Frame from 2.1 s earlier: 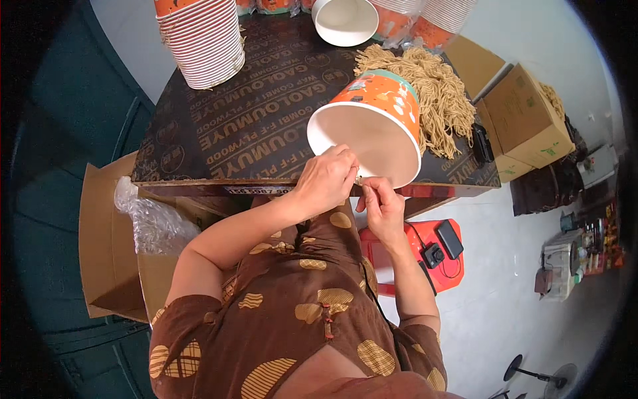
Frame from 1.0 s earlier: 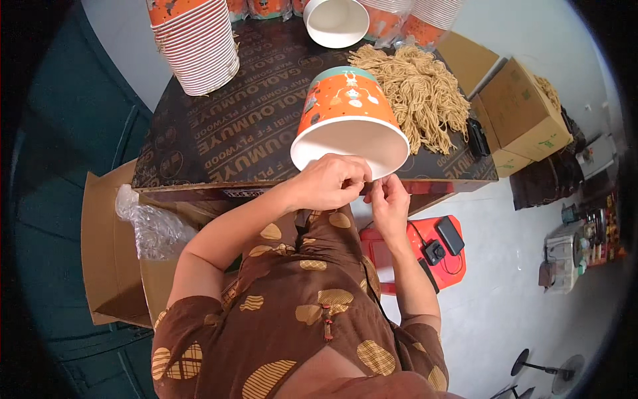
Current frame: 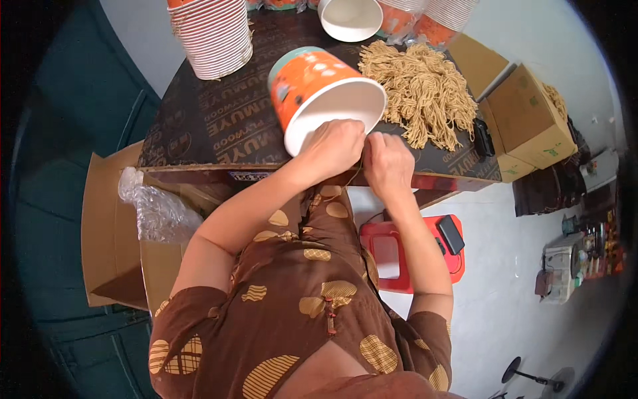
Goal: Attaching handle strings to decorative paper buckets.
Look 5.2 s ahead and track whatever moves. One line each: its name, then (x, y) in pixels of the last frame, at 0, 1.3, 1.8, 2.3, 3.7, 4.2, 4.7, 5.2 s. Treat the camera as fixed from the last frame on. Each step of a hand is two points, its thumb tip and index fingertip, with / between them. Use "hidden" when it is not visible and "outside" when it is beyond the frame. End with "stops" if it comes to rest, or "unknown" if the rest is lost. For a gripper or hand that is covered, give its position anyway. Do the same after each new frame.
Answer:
orange Halloween paper bucket: (323, 99) (337, 93) (336, 93) (338, 93) (333, 93) stops
tan handle string: (357, 172) (359, 171) (360, 164) (361, 161) (362, 137) (359, 140) stops
right hand: (372, 146)/(375, 146) (372, 147)/(371, 143) (371, 150)/(371, 146) (369, 148)/(371, 149) (370, 144)/(369, 136) (363, 145)/(366, 142) stops

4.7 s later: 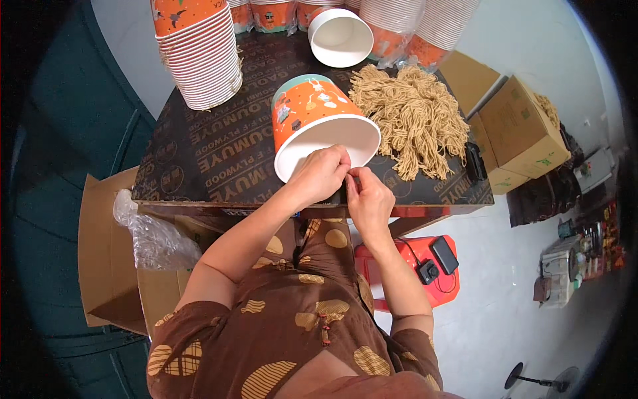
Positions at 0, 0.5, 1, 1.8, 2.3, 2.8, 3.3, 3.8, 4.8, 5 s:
right hand: (350, 176)/(353, 175) (350, 176)/(354, 175) (351, 175)/(354, 175) (351, 174)/(356, 171) (352, 175)/(353, 169) (348, 178)/(349, 172) (350, 176)/(351, 173) (350, 175)/(350, 175) (360, 186)/(361, 184) (361, 189)/(362, 185)

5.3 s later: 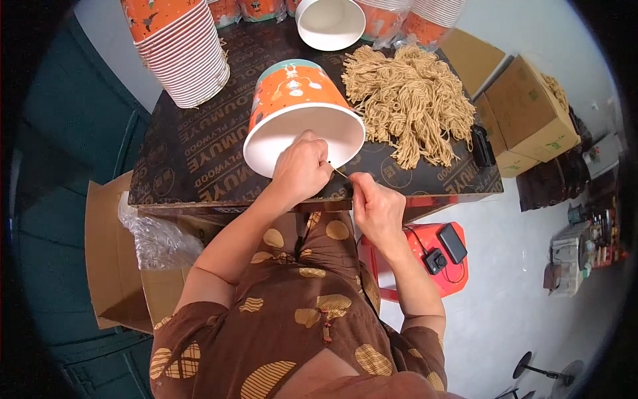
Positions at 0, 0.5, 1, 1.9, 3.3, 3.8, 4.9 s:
orange Halloween paper bucket: (302, 115) (309, 114) (305, 115) (286, 119) (333, 144) (286, 130) (260, 153)
tan handle string: (341, 174) (339, 183) (352, 200) (338, 188) (331, 196) (313, 189) (313, 235)
left hand: (321, 163)/(317, 163) (324, 163)/(320, 161) (343, 182)/(329, 176) (236, 143)/(232, 123) (299, 188)/(309, 185) (284, 176)/(305, 172) (283, 206)/(294, 230)
right hand: (357, 187)/(356, 181) (356, 202)/(349, 193) (359, 216)/(361, 208) (336, 234)/(338, 235) (339, 250)/(339, 251) (354, 240)/(350, 240) (352, 232)/(350, 224)

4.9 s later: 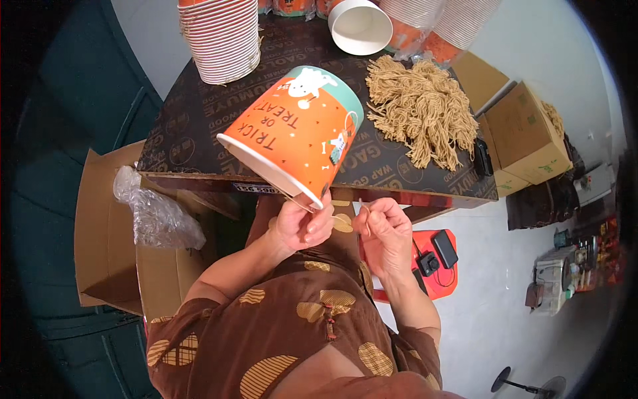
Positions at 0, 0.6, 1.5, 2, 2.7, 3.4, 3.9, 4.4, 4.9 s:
orange Halloween paper bucket: (295, 133) (288, 134) (291, 132) (296, 134) (295, 135) (287, 133) (299, 133) (302, 134) (309, 137)
tan handle string: (337, 215) (337, 221) (353, 220) (340, 207) (354, 212) (351, 221) (339, 202) (331, 208) (330, 206)
left hand: (310, 185)/(318, 209) (306, 193)/(307, 210) (303, 189)/(305, 208) (305, 189)/(316, 207) (306, 187)/(311, 211) (295, 189)/(298, 208) (304, 190)/(312, 210) (306, 192)/(316, 207) (312, 194)/(320, 214)
right hand: (375, 214)/(372, 207) (398, 218)/(388, 207) (412, 198)/(407, 191) (357, 215)/(365, 216) (365, 207)/(362, 200) (399, 200)/(400, 189) (347, 213)/(354, 210) (340, 215)/(346, 213) (340, 210)/(344, 208)

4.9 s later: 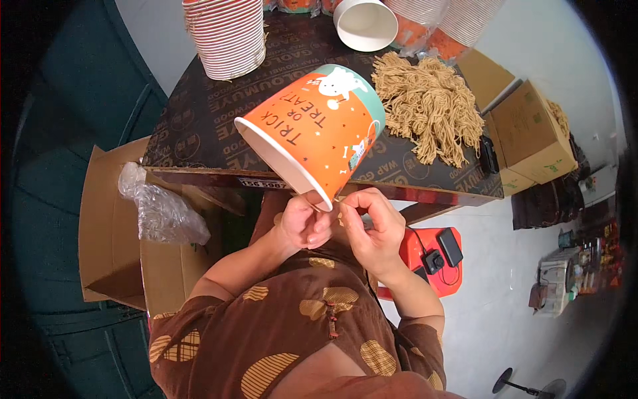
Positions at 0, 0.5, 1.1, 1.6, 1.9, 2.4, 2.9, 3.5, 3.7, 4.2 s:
orange Halloween paper bucket: (314, 133) (343, 126) (372, 129) (369, 128) (367, 127) (354, 126) stops
tan handle string: (335, 201) (327, 163) (351, 160) (367, 161) (365, 163) (355, 156) (352, 157) (358, 166) (358, 164) (359, 174)
left hand: (317, 189)/(325, 210) (331, 174)/(339, 180) (332, 187)/(339, 192) (343, 196)/(359, 179) (349, 174)/(363, 158) (348, 171)/(356, 165) (353, 172)/(353, 171) (352, 171)/(350, 171) (352, 172)/(350, 173) (355, 181)/(353, 180)
right hand: (345, 206)/(349, 203) (371, 185)/(361, 189) (379, 176)/(368, 186) (374, 175)/(364, 188) (370, 176)/(361, 188) (367, 178)/(360, 187) (370, 179)/(363, 186) (372, 201)/(373, 194) (373, 194)/(377, 189) (370, 209)/(369, 201)

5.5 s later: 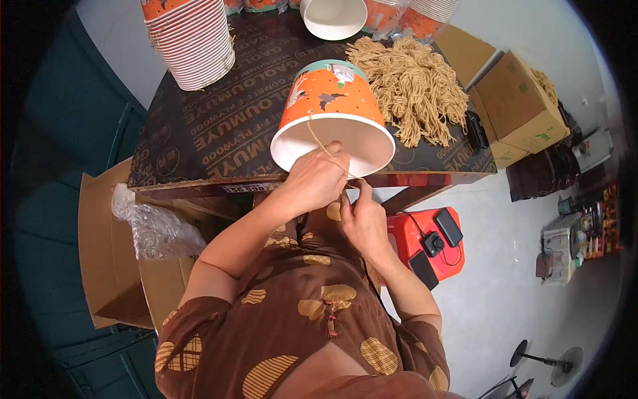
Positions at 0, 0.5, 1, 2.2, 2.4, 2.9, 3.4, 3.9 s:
tan handle string: (340, 167) (335, 169) (335, 162) (329, 179) stops
right hand: (345, 201)/(362, 182) (349, 192)/(358, 178) (340, 186)/(345, 189) (346, 191)/(335, 190) (336, 193)/(330, 198) (340, 193)/(343, 193) (332, 188)/(332, 196) (347, 195)/(345, 198)

